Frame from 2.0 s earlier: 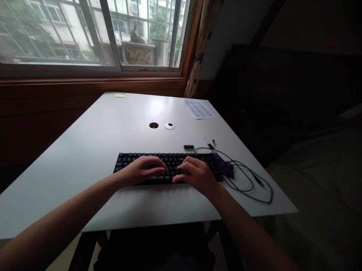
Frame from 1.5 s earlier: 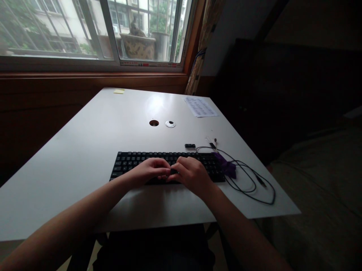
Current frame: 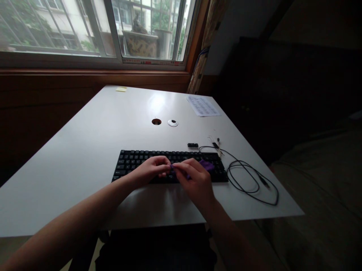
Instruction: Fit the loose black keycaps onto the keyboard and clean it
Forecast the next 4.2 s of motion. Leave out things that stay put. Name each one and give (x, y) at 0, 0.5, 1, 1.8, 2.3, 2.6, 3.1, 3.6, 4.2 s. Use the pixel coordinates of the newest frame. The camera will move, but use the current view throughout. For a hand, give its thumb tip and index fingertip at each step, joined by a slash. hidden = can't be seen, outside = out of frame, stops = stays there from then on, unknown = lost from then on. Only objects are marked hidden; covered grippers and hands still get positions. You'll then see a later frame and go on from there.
right hand: (178, 169)/(173, 167) (178, 173)/(170, 166) (179, 176)/(171, 173) (175, 173)/(172, 167) (178, 177)/(173, 175) (185, 170)/(183, 167) (175, 173)/(172, 166) (178, 174)/(172, 171) (182, 167)/(181, 161)

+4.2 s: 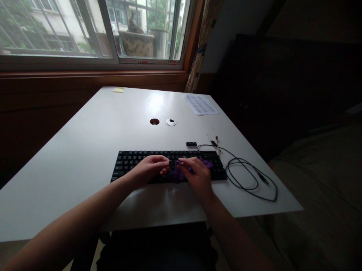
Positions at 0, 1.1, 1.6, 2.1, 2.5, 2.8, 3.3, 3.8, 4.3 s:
left hand: (171, 164)/(170, 165) (173, 171)/(172, 167) stops
right hand: (180, 166)/(179, 160) (177, 172)/(175, 168) (182, 170)/(183, 168) (178, 169)/(174, 166) (177, 172)/(172, 167) (178, 173)/(173, 170) (183, 168)/(180, 163) (176, 171)/(172, 166) (177, 172)/(172, 169)

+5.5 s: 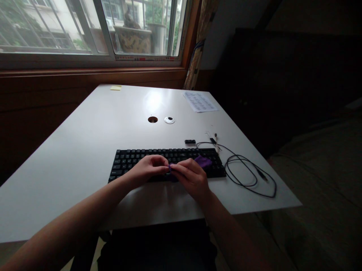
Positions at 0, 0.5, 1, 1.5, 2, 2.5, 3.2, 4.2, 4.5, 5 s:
right hand: (175, 172)/(170, 166) (177, 172)/(173, 171) (180, 172)/(179, 169) (176, 171)/(173, 168) (176, 172)/(171, 166) (175, 174)/(170, 168) (181, 168)/(178, 164) (177, 173)/(172, 169) (178, 171)/(175, 167) (176, 170)/(173, 165)

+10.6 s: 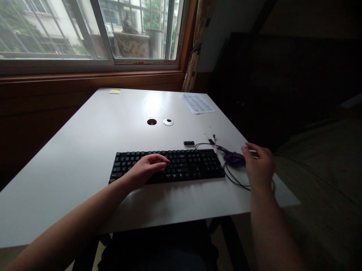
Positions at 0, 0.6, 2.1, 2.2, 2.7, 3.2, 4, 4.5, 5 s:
black keycap: (168, 163) (168, 165) (169, 169) (169, 169) (168, 169) (169, 171) (206, 172) stops
left hand: (167, 166)/(168, 163) (168, 167)/(169, 164) (169, 170)/(168, 167) (168, 170)/(168, 165) (168, 170)/(165, 164) (169, 171)/(167, 166) (171, 171)/(171, 171) stops
right hand: (244, 147)/(247, 143) (182, 169)/(178, 164) (172, 172)/(168, 170) (172, 172)/(168, 170) (171, 171)/(166, 169) (172, 172)/(167, 170) (208, 174)/(205, 172) (208, 174)/(203, 173) (207, 176)/(204, 176)

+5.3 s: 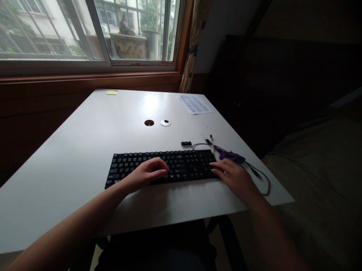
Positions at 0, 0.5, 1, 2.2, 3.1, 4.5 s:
purple cleaning cloth: (230, 157) (230, 158) (221, 162) stops
left hand: (167, 172)/(168, 171) (169, 178)/(177, 174) (169, 182)/(177, 174) stops
right hand: (215, 169)/(210, 165) (230, 165)/(228, 165) (224, 170)/(223, 170) (224, 175)/(222, 173) (217, 175)/(215, 167) (222, 178)/(216, 170)

